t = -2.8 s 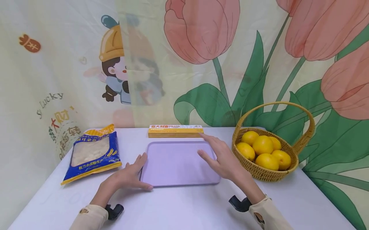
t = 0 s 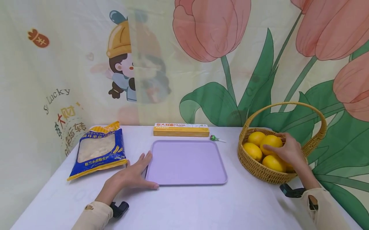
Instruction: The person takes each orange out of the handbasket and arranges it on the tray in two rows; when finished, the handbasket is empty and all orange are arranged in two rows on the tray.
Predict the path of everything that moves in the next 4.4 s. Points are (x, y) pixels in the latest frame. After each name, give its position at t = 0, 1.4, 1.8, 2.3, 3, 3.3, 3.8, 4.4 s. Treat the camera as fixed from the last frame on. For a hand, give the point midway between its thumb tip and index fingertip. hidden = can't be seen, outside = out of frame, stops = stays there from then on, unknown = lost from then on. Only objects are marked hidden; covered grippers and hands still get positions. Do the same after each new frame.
orange: (271, 145) (191, 141) (174, 144) (170, 145) (167, 142) stops
right hand: (272, 140) (188, 140) (170, 143) (167, 144) (163, 141) (163, 140) (164, 135) (195, 130)

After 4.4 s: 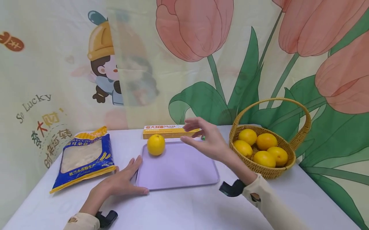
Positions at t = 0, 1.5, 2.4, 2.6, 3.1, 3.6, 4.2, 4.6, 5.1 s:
orange: (247, 137) (247, 137) (245, 137) (245, 134) (248, 129) (247, 129) (231, 132) (210, 135) (191, 138)
right hand: (183, 131) (249, 131) (245, 134) (244, 131) (247, 125) (246, 125) (231, 129) (210, 131) (191, 135)

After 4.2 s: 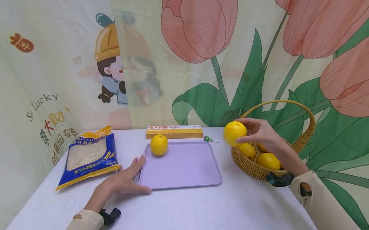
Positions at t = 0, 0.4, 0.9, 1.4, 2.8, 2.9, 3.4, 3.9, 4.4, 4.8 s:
orange: (235, 134) (213, 136) (194, 139) (185, 144) (183, 143) stops
right hand: (235, 130) (213, 132) (194, 136) (184, 141) (182, 142) (182, 143) (181, 142) (186, 134) (217, 137) (243, 139)

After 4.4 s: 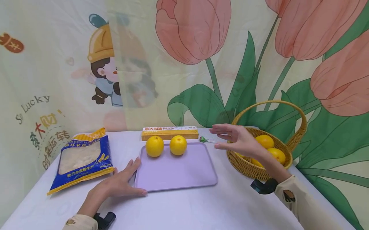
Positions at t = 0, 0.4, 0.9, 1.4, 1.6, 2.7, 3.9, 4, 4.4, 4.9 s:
orange: (240, 154) (240, 154) (240, 154) (240, 154) (241, 152) (241, 145) (232, 143) (230, 143) (219, 138) (208, 132)
right hand: (213, 138) (238, 140) (241, 133) (235, 144) (235, 146) (238, 140) (231, 140) (228, 140) (217, 134) (208, 129)

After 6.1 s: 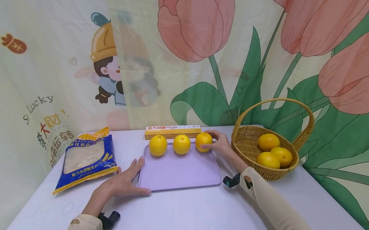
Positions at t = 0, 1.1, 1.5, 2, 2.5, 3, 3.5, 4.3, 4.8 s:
orange: (269, 142) (269, 142) (269, 142) (269, 142) (269, 142) (269, 142) (267, 142) (261, 141) (250, 134)
right hand: (202, 138) (200, 139) (200, 139) (202, 138) (215, 138) (250, 130) (263, 137) (259, 140) (250, 129)

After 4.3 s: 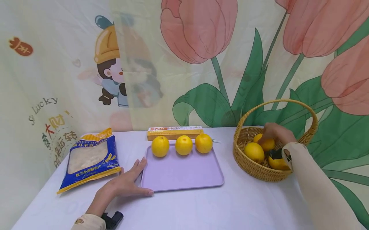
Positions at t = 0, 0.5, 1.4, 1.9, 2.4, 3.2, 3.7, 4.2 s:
orange: (264, 142) (252, 135) (257, 134) (247, 140) (233, 149) (180, 173) (167, 175) (162, 172)
right hand: (262, 141) (252, 130) (258, 133) (247, 137) (234, 147) (180, 169) (165, 172) (161, 169)

